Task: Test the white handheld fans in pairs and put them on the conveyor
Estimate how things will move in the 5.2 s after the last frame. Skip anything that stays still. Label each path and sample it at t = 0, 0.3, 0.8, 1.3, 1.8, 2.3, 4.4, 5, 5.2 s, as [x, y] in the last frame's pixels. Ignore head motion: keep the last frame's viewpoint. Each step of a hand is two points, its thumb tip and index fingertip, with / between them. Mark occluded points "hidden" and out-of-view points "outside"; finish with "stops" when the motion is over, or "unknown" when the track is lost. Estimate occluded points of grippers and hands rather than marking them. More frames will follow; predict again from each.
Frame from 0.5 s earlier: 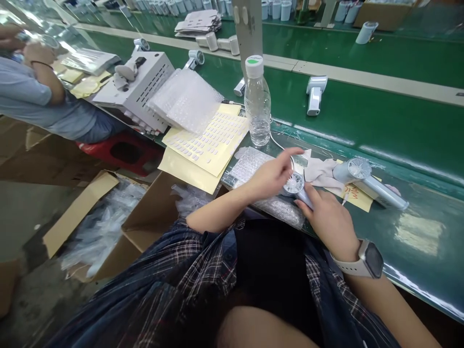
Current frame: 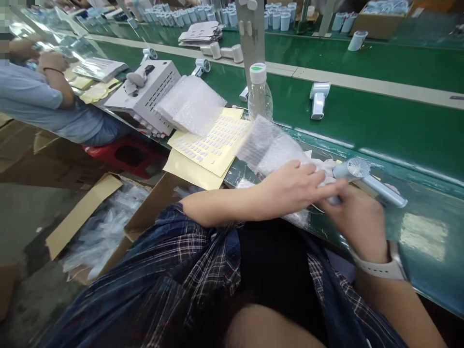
pale blue-white handheld fan: [328, 187] [327, 187] [325, 183] [343, 179] [355, 196] hidden hidden hidden hidden
pale blue-white handheld fan: [368, 178] [368, 178] [368, 178] [368, 178] [368, 178] [368, 178] outside [317, 181] [308, 179]
bubble wrap bag: [274, 153] [275, 154] [286, 145] [366, 129] [333, 201] outside hidden hidden hidden
bubble wrap bag: hidden hidden hidden hidden hidden hidden [221, 117] [265, 166] [258, 170]
left hand: [312, 182]/[337, 178] [314, 179]/[339, 173] [313, 164]/[335, 154] [330, 181]/[352, 174] [387, 175]/[380, 147] [251, 137]/[247, 131] [235, 126]/[233, 129] [304, 171]/[301, 171] [294, 162]/[294, 158]
right hand: [310, 191]/[320, 194] [312, 191]/[322, 197] [313, 187]/[321, 197] [344, 178]/[343, 196] [366, 211]/[362, 221] outside [394, 181]/[380, 176] [318, 194]/[323, 186] [309, 192]/[312, 182]

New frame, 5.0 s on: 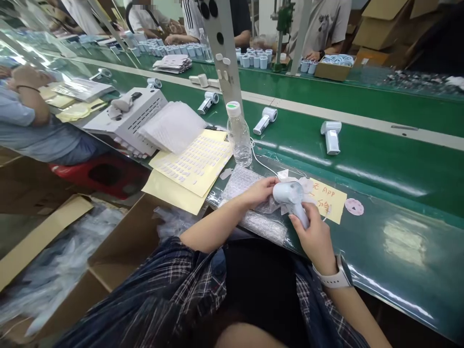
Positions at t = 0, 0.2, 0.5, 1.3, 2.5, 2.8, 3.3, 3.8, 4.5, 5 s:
pale blue-white handheld fan: [292, 198] [285, 196] [294, 197] outside hidden hidden hidden hidden hidden hidden
pale blue-white handheld fan: [331, 135] [331, 135] [331, 135] [331, 135] [287, 123] [289, 160] [288, 172] [279, 167] [272, 168] [274, 169]
pale blue-white handheld fan: [265, 119] [265, 119] [265, 119] [265, 119] [274, 129] [270, 165] [267, 174] [248, 177] [237, 175] [239, 180]
bubble wrap bag: [246, 186] [240, 189] [260, 176] outside hidden hidden hidden hidden hidden hidden
white charging cable: [267, 168] [267, 168] [267, 168] [267, 168] [267, 168] [274, 187] [289, 226] [268, 224] [270, 221] [275, 222]
left hand: [282, 189]/[280, 189] [272, 180]/[272, 177] [282, 205]/[298, 200] unknown
right hand: [295, 211]/[300, 203] [288, 209]/[291, 199] [287, 203]/[291, 204] outside [282, 139]/[287, 142] [274, 204]/[284, 183] [305, 211]/[308, 213] [274, 218]/[274, 231] [278, 218]/[276, 231] [284, 214]/[281, 227]

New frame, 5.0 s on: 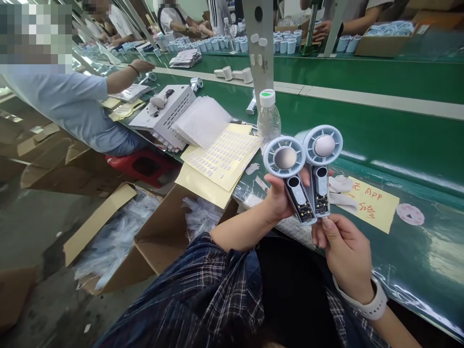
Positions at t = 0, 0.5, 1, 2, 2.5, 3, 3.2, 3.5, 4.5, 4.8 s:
pale blue-white handheld fan: [321, 164] [336, 168] [396, 201] [396, 201] [389, 204] [381, 208] [380, 209] [383, 209] [381, 210] [376, 214]
pale blue-white handheld fan: [291, 176] [320, 179] [361, 216] [352, 187] [334, 186] [335, 185] [333, 184] [330, 184] [329, 187] [333, 191]
white charging cable: [313, 223] [332, 242] [333, 218] stops
left hand: [270, 177]/[303, 188] [306, 183]/[329, 171] [330, 229]/[335, 187] [335, 221]/[327, 197] [331, 205]/[319, 190] [328, 204]/[317, 191] [328, 203]/[317, 189] [326, 201]/[317, 188] [327, 214]/[318, 193] [331, 204]/[314, 190]
right hand: [323, 216]/[317, 229] [343, 216]/[340, 232] [345, 230]/[351, 204] [362, 221]/[358, 209] [361, 219]/[357, 209] [355, 218]/[350, 208] [355, 218]/[349, 209] [357, 220]/[353, 210] [360, 218]/[353, 212] [391, 218]/[353, 212]

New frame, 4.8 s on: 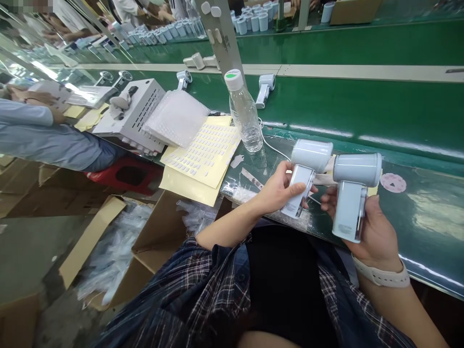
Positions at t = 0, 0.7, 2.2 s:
pale blue-white handheld fan: [354, 190] [349, 191] [368, 218]
pale blue-white handheld fan: [304, 174] [312, 179] [312, 202]
left hand: [313, 187]/[298, 174] [312, 190]/[315, 187] [316, 211]/[321, 196]
right hand: [373, 192]/[338, 190] [360, 190]/[336, 187] [328, 220]/[348, 192]

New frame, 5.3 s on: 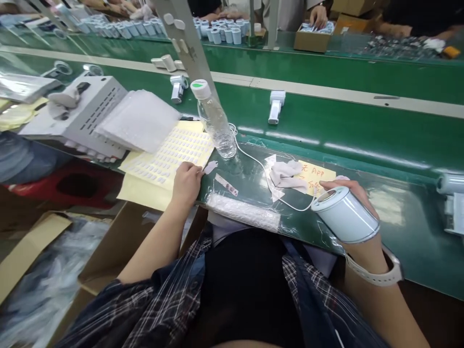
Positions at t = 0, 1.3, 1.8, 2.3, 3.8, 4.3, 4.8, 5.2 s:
pale blue-white handheld fan: [452, 198] hidden hidden hidden hidden hidden [334, 192] [281, 192]
pale blue-white handheld fan: hidden hidden [320, 203] [304, 198] hidden hidden hidden hidden
bubble wrap bag: hidden hidden [158, 157] [235, 178] hidden hidden hidden hidden
bubble wrap bag: hidden hidden hidden hidden hidden [158, 149] [229, 172] [232, 178]
left hand: [202, 172]/[203, 172] [174, 131]/[172, 126] [148, 138]/[150, 143] [271, 188]/[272, 187] [115, 163]/[118, 156] [141, 138]/[144, 139] [255, 178]/[256, 181] [266, 173]/[269, 169]

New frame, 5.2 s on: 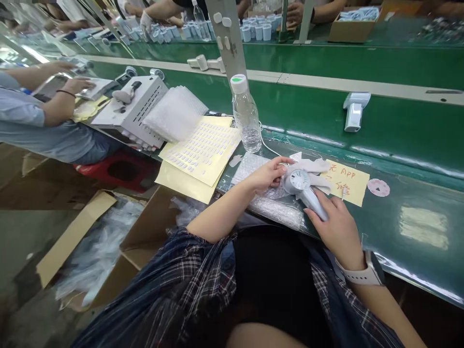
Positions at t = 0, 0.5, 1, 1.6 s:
pale blue-white handheld fan: [304, 190] [301, 195] [297, 188] [290, 196]
bubble wrap bag: [256, 171] [242, 178] [245, 184] [244, 175]
left hand: [292, 169]/[294, 166] [280, 172]/[295, 154] [277, 179]/[279, 166] [279, 179]/[292, 163]
right hand: [308, 206]/[312, 191] [314, 201]/[316, 187] [302, 203]/[302, 190] [301, 207]/[299, 193]

